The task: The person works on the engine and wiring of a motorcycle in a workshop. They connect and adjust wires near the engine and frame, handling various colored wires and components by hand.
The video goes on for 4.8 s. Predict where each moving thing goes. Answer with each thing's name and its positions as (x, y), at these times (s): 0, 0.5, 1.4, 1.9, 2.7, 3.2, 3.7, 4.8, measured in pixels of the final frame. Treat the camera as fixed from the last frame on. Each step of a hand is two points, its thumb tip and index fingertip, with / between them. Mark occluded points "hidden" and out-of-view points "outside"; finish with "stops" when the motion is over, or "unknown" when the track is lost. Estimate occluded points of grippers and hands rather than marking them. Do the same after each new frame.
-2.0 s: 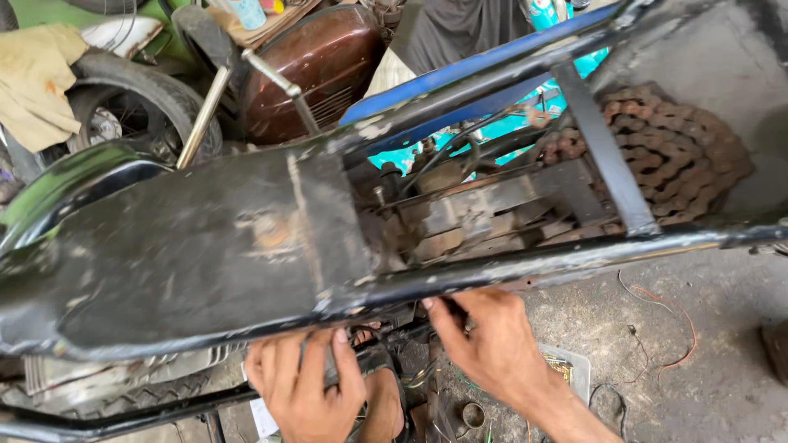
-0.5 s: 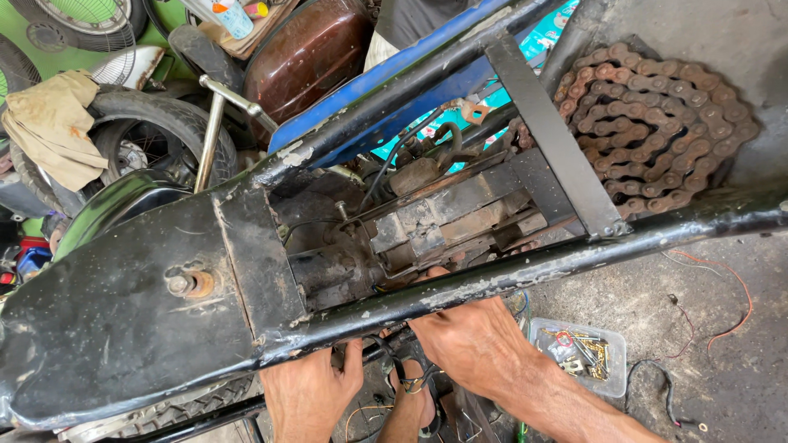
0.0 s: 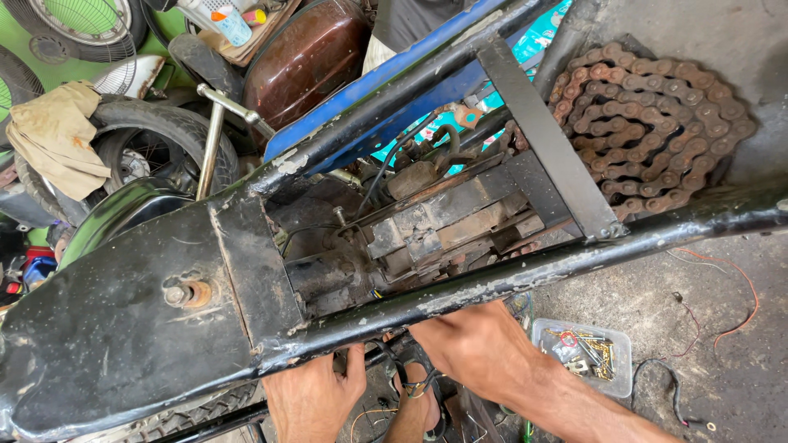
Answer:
black-sleeved wiring harness with colored wires: (399, 336) (446, 327) (439, 317) (437, 321) (413, 327) (407, 327) (412, 323) (401, 329)
left hand: (350, 333)/(335, 350) (329, 343)/(327, 345) (428, 319)/(423, 326) (428, 330)/(408, 335) (319, 353)/(324, 370) (319, 352)/(322, 364) (320, 350)/(323, 366) (321, 351)/(322, 347)
right hand: (430, 324)/(417, 329) (466, 333)/(450, 325) (450, 335)/(460, 328) (450, 325)/(464, 325) (420, 349)/(427, 334) (418, 338)/(418, 330) (420, 332)/(458, 366) (429, 351)/(421, 334)

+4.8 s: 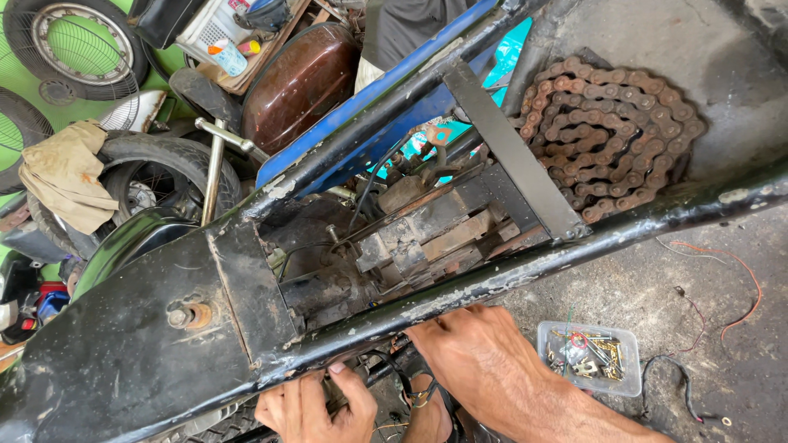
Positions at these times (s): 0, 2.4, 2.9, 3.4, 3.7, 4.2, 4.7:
black-sleeved wiring harness with colored wires: (401, 340) (396, 350) (392, 344) (387, 364) (391, 347) stops
right hand: (431, 360)/(421, 344) (417, 372)/(408, 346) (399, 363)/(404, 345) (410, 349)/(415, 348) (407, 330)/(423, 339) (427, 350)/(422, 342) (399, 328)/(416, 338)

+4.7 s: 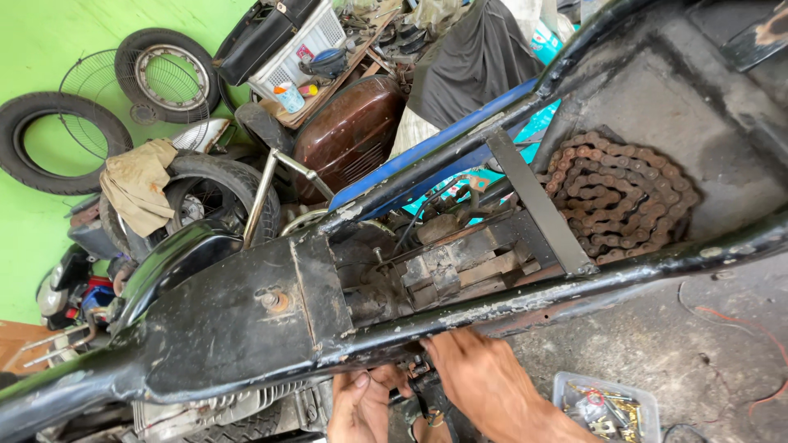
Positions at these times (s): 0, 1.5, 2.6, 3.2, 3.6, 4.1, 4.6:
black-sleeved wiring harness with colored wires: (419, 362) (402, 329) hidden (383, 357) (389, 356) (389, 352) (394, 349)
left hand: (363, 378)/(367, 348) (323, 331)/(357, 322) unknown
right hand: (429, 346)/(444, 358) (410, 335)/(418, 341) (361, 321)/(360, 311) (394, 371)/(399, 371) (399, 368)/(401, 372) (395, 354)/(405, 375) (403, 357)/(410, 367)

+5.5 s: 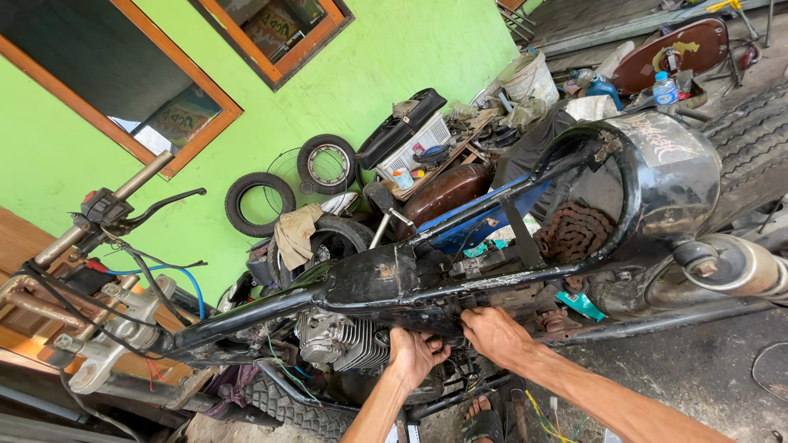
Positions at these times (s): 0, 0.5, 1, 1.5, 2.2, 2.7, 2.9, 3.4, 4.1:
black-sleeved wiring harness with colored wires: (461, 321) (458, 319) (464, 320) (466, 328) (472, 327) (500, 377) (512, 375) (511, 366) (523, 364)
left hand: (413, 325)/(431, 324) (413, 325)/(430, 320) (414, 325)/(433, 320) (418, 336)/(430, 327) (450, 362)/(444, 349) (499, 375)/(509, 387) (507, 370)/(520, 381) (512, 359)/(524, 377) (477, 339)/(472, 330)
right hand: (465, 327)/(472, 331) (465, 319)/(470, 329) (471, 327)/(466, 327) (472, 332)/(476, 337) (471, 322)/(478, 333) (467, 320)/(467, 330) (466, 323)/(465, 331) (496, 345)/(493, 348) (500, 345)/(496, 350)

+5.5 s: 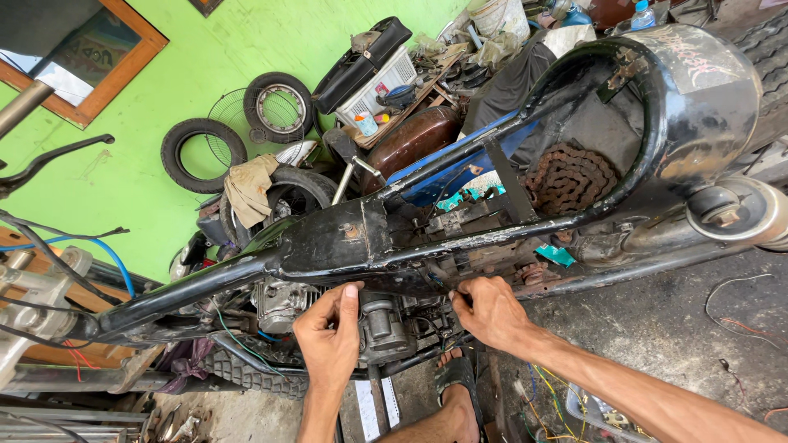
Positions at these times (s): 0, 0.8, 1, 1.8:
black-sleeved wiring harness with colored wires: (453, 295) (441, 289) (445, 291) (433, 311)
left hand: (351, 290)/(361, 286) (333, 283)/(355, 296) (326, 286)/(344, 296) (300, 337)/(324, 353)
right hand: (457, 294)/(476, 313) (448, 290)/(463, 313) (450, 303)/(455, 310) (463, 284)/(472, 276)

